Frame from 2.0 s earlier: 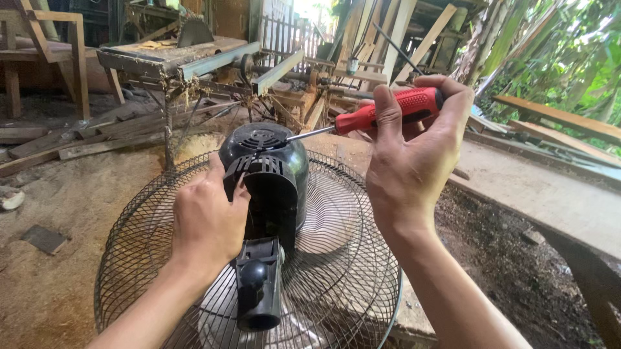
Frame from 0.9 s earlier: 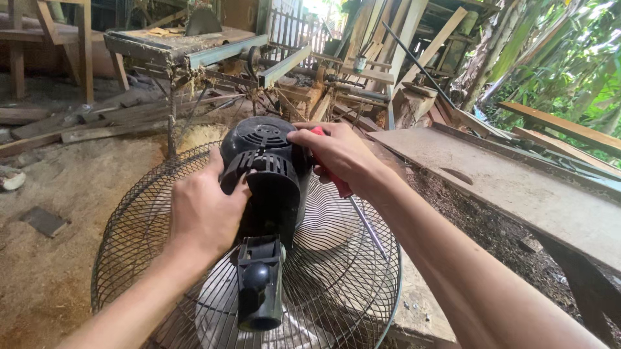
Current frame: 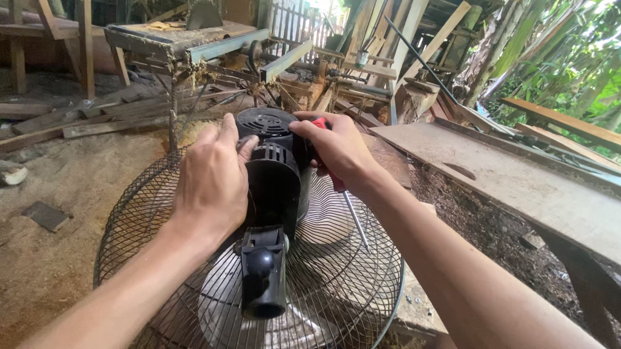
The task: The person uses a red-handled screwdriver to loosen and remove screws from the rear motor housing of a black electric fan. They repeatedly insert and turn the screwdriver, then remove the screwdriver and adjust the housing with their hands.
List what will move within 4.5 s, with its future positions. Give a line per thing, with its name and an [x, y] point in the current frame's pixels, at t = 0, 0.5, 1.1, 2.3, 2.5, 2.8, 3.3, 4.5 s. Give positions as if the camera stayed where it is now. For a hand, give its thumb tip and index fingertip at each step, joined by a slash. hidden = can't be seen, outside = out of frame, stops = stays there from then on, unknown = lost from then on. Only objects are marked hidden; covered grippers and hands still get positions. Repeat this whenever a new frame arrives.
red-handled screwdriver: [339, 182] [339, 189] [302, 132] [294, 140] [296, 143] [292, 152] [304, 147] [299, 163]
black plastic motor cover: [270, 163] [268, 174] [269, 164] [263, 160] [261, 157] [260, 158] [261, 157] [258, 150]
left hand: [253, 142]/[228, 123] [248, 163]/[218, 136] [242, 170]/[213, 122] [244, 146]/[221, 161] [238, 146]/[221, 175] [241, 158]/[221, 175] [241, 158]/[220, 172] [242, 117]/[211, 135]
right hand: [295, 124]/[292, 118] [290, 139]/[288, 124] [277, 134]/[271, 118] [257, 167]/[287, 134] [255, 174]/[284, 137] [257, 180]/[285, 145] [263, 175]/[280, 123] [255, 170]/[262, 119]

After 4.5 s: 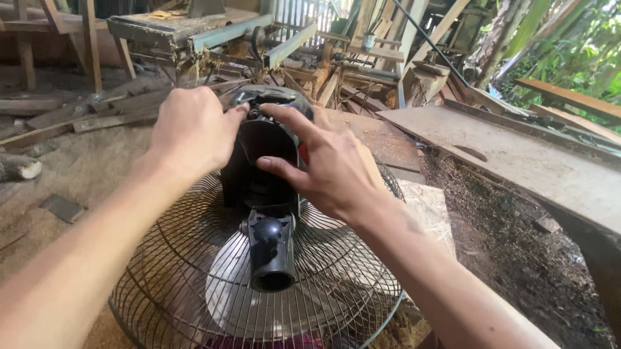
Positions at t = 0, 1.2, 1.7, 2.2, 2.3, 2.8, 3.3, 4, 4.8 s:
red-handled screwdriver: [304, 154] hidden hidden hidden hidden hidden hidden [361, 258] [348, 238]
black plastic motor cover: [262, 141] [261, 138] [262, 135] [264, 139] [263, 136] [265, 143] [267, 144] [263, 112] [273, 125]
left hand: [246, 107]/[215, 127] [244, 111]/[220, 132] [246, 113]/[224, 137] [244, 124]/[221, 141] [244, 124]/[220, 141] [247, 141]/[224, 160] [238, 150]/[225, 162] [220, 77]/[191, 108] [200, 50]/[215, 105]
right hand: [259, 161]/[266, 109] [247, 140]/[292, 115] [256, 147]/[299, 108] [253, 158]/[295, 120] [260, 158]/[296, 120] [257, 172]/[295, 123] [274, 175]/[285, 122] [288, 185]/[323, 168] [304, 162]/[316, 162]

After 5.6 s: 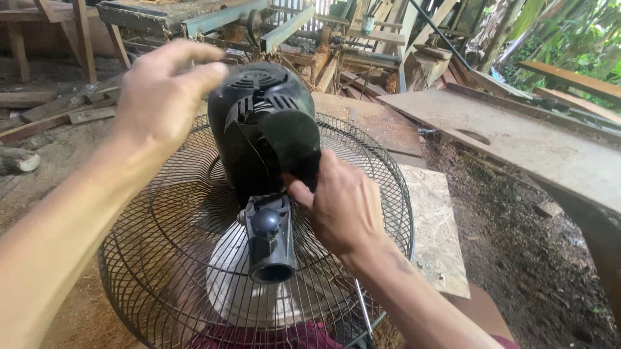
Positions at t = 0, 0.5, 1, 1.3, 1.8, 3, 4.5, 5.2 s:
red-handled screwdriver: [360, 296] [359, 294] [366, 312] [369, 299] [350, 258] [316, 201] [338, 204] [327, 180]
left hand: [212, 72]/[216, 62] [261, 105]/[245, 76] [231, 126]/[247, 89] [237, 111]/[252, 70] [235, 103]/[254, 71] [241, 78]/[253, 84] [235, 73]/[247, 76] [234, 64]/[243, 71]
right hand: [290, 177]/[315, 177] [288, 179]/[318, 174] [297, 195]/[319, 180] [298, 188]/[316, 176] [282, 176]/[300, 192] [295, 128]/[315, 119] [303, 104]/[298, 126] [291, 78]/[285, 129]

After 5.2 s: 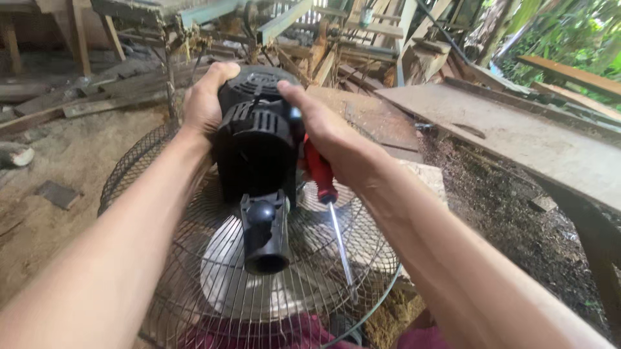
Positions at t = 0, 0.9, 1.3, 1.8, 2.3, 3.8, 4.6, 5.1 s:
left hand: [229, 67]/[239, 73] [258, 76]/[256, 76] [250, 69]/[256, 74] [228, 67]/[246, 80] [184, 38]/[200, 37] [242, 66]/[266, 61] [270, 71]/[267, 70] [268, 71]/[262, 73]
right hand: [288, 82]/[281, 133] [284, 81]/[280, 129] [276, 75]/[271, 127] [279, 79]/[272, 120] [284, 79]/[281, 132] [282, 80]/[280, 126] [288, 79]/[282, 128] [289, 81]/[286, 131]

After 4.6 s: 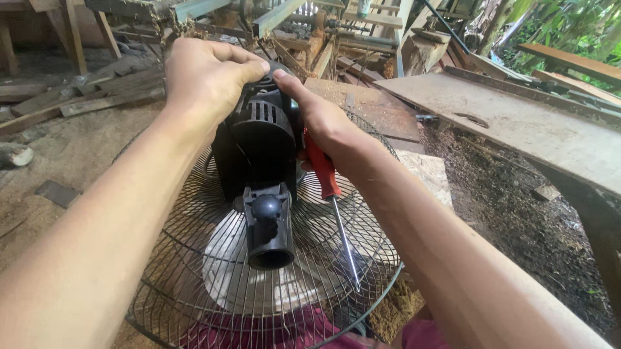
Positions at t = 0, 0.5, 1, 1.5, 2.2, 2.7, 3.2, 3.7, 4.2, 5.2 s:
left hand: [262, 67]/[259, 67] [261, 68]/[255, 70] [269, 71]/[257, 70] [265, 64]/[260, 63] [259, 57]/[254, 53] [260, 64]/[259, 56] [258, 70]/[255, 60] [261, 72]/[259, 69] [259, 70]/[255, 67] [262, 68]/[260, 60]

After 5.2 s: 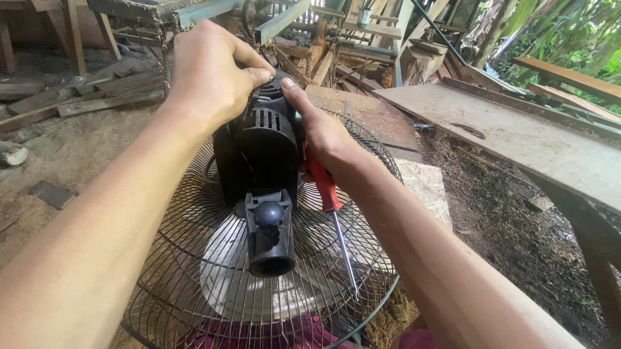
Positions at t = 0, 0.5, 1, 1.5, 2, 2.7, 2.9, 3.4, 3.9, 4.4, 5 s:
red-handled screwdriver: [329, 197] [330, 197] [326, 207] [340, 197] [333, 109] [309, 18] [297, 26] outside outside outside outside
black plastic motor cover: [259, 134] [260, 132] [253, 136] [248, 137] [236, 142] stops
left hand: [269, 72]/[268, 64] [266, 72]/[262, 68] [263, 86]/[264, 82] [265, 90]/[262, 84] [263, 98]/[257, 92] [261, 104]/[255, 97] [259, 105]/[255, 100] [252, 112]/[249, 108] [250, 114]/[246, 108] stops
right hand: [288, 82]/[276, 128] [290, 81]/[280, 136] [287, 91]/[275, 122] [290, 93]/[307, 109] [338, 48]/[340, 42] outside outside outside outside outside outside

